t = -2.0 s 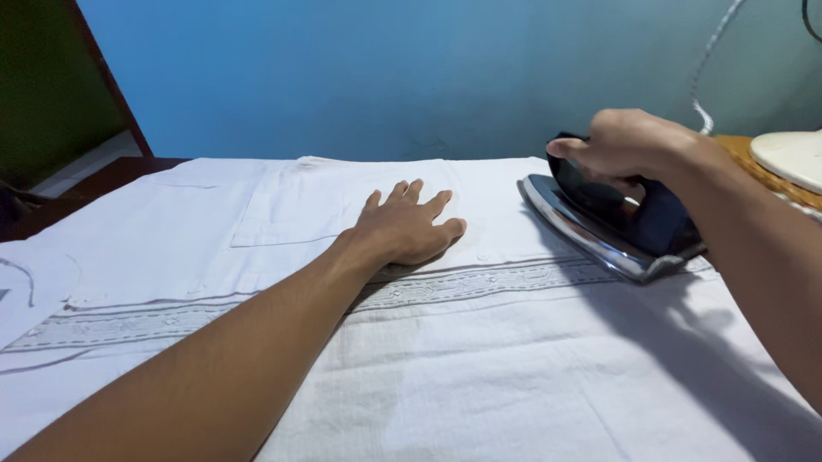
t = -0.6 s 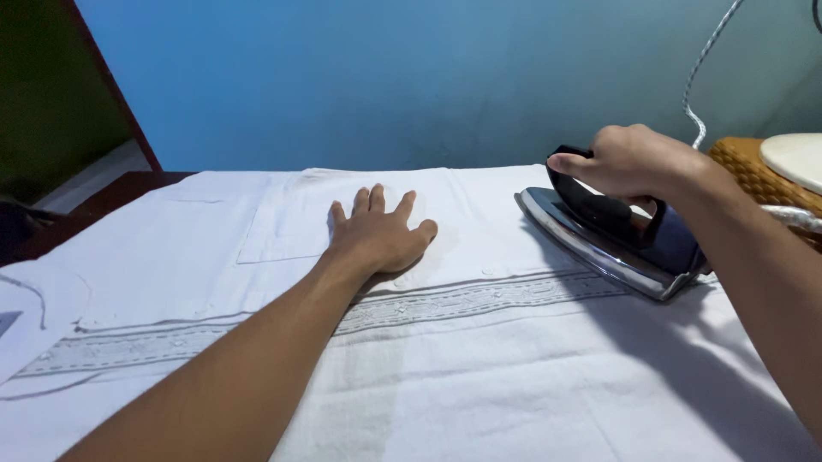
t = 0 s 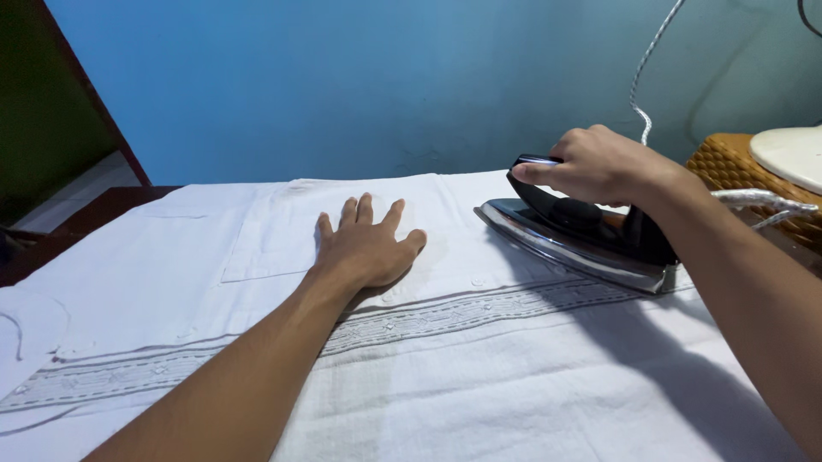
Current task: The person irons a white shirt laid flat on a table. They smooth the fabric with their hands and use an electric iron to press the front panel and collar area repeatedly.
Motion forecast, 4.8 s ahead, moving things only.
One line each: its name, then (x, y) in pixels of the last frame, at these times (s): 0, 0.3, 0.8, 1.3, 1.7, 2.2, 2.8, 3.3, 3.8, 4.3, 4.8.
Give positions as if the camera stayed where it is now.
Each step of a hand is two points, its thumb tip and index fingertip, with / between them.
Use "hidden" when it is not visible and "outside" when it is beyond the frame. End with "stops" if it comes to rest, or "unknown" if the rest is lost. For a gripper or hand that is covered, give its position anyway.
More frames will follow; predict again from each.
black and chrome electric iron: (584, 234) (578, 233) (566, 230) (564, 234) (615, 213) (552, 224) (346, 264) (277, 330) (148, 349) (100, 372) (105, 346)
white shirt with embroidered placket: (405, 330) (405, 330) (405, 330) (405, 330) (406, 331) outside stops
left hand: (420, 237)/(399, 203) (421, 237)/(398, 201) (421, 235)/(400, 201) (423, 237)/(401, 203) (464, 262)/(446, 221) (311, 238)/(315, 208) (205, 250)/(204, 220) (141, 261)/(163, 239) outside/(12, 293) outside outside
right hand: (519, 174)/(557, 184) (511, 173)/(553, 186) (500, 180)/(538, 180) (490, 170)/(548, 198) (542, 150)/(609, 179) (473, 170)/(533, 196) (250, 224)/(340, 237) (143, 287)/(262, 285) outside/(111, 288) outside/(73, 328) outside/(68, 288)

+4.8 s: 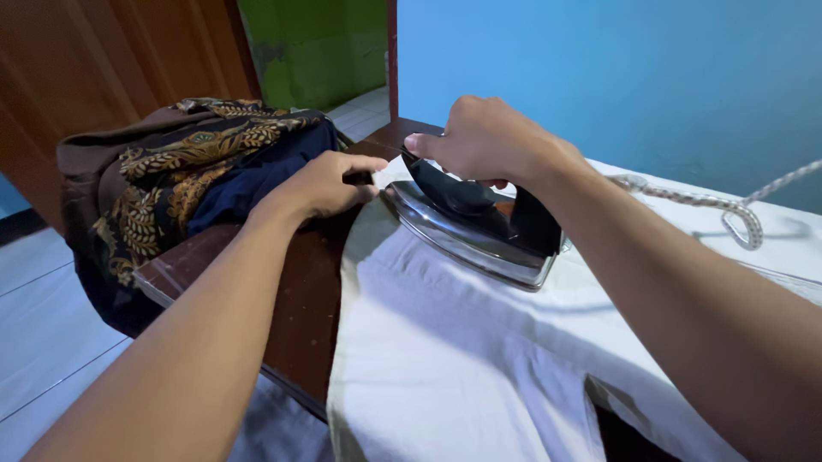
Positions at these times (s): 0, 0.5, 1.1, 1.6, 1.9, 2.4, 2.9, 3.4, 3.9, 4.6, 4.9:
black and chrome electric iron: (475, 226) (470, 241) (491, 231) (469, 217) (472, 239) (549, 237) (522, 226) (533, 224) (533, 238) (551, 251) (589, 259)
left hand: (375, 195)/(387, 166) (379, 192)/(380, 168) (322, 181)/(338, 161) (369, 199)/(380, 176) (363, 199)/(377, 181) (366, 196)/(393, 184) (393, 201)/(403, 177) (397, 203)/(410, 170) (382, 194)/(400, 183) (396, 174)/(410, 166) (410, 173)/(429, 153)
right hand: (410, 142)/(472, 178) (393, 176)/(461, 199) (428, 152)/(474, 185) (407, 142)/(466, 173) (406, 178)/(460, 203) (489, 151)/(549, 190) (462, 144)/(507, 181) (470, 142)/(516, 177) (468, 169)/(522, 194) (474, 184)/(528, 215) (522, 176)/(572, 217)

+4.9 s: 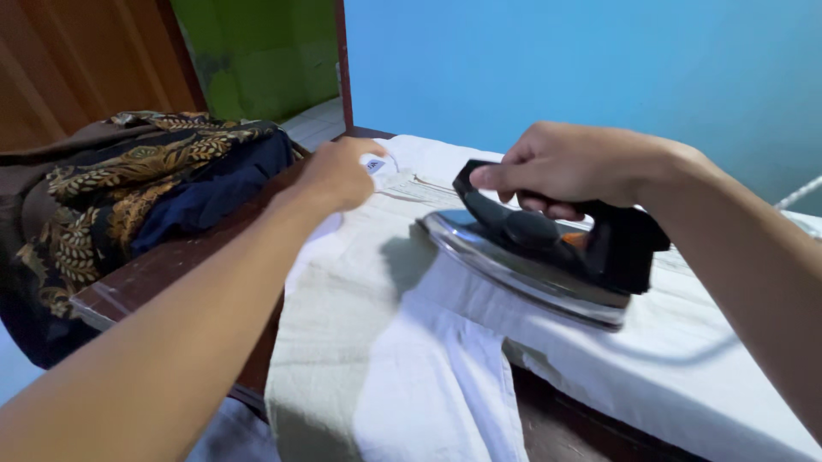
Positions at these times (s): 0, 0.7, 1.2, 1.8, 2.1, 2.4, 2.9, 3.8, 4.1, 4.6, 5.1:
black and chrome electric iron: (539, 254) (527, 241) (545, 246) (618, 225) (629, 224) (596, 230) (499, 247) (486, 226) (486, 227) (479, 231) (476, 233)
white shirt with embroidered placket: (495, 311) (498, 307) (500, 308) (515, 294) (515, 294) (516, 297) (504, 316) (502, 308) (497, 308) (494, 313) (490, 316)
left hand: (363, 180)/(382, 159) (398, 199)/(399, 192) (377, 195)/(392, 190) (408, 203)/(439, 188) (418, 218)/(448, 213) (416, 217)/(440, 219) (375, 197)/(379, 178) (371, 188)/(371, 183) (375, 187)/(374, 182) (371, 190)/(375, 185) (361, 187)/(366, 183)
right hand: (470, 177)/(520, 214) (462, 182)/(504, 208) (477, 187)/(534, 208) (577, 146)/(609, 175) (578, 150)/(616, 177) (541, 162)/(581, 187) (434, 173)/(481, 198) (420, 149)/(462, 185) (418, 151)/(465, 182) (412, 155)/(467, 186) (413, 156)/(458, 190)

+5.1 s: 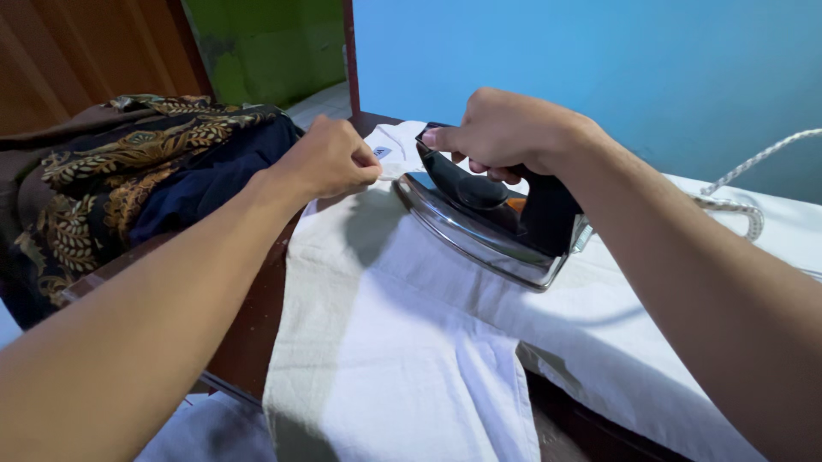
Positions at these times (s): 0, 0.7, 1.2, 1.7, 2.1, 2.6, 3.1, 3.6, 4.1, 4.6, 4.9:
black and chrome electric iron: (488, 218) (484, 214) (513, 223) (558, 241) (567, 245) (587, 261) (592, 263) (771, 337) (809, 322) (809, 286) outside
white shirt with embroidered placket: (501, 302) (509, 304) (509, 302) (511, 290) (498, 276) (498, 276) (498, 276) (498, 276) (581, 282) (583, 273) (575, 265)
left hand: (371, 170)/(376, 166) (369, 180)/(379, 166) (384, 182)/(378, 174) (408, 178)/(388, 178) (394, 177)/(407, 155) (451, 184)/(452, 166) (451, 187)/(454, 170) (484, 201)/(484, 183) (583, 232)/(572, 200) (590, 226)/(579, 193) (579, 221)/(562, 186)
right hand: (427, 137)/(471, 173) (426, 130)/(461, 166) (453, 134)/(493, 172) (491, 155)/(548, 199) (497, 157)/(544, 192) (523, 174)/(571, 213) (526, 174)/(582, 220) (690, 219)/(743, 278) (739, 204)/(802, 272) (741, 181)/(809, 236) (798, 169)/outside

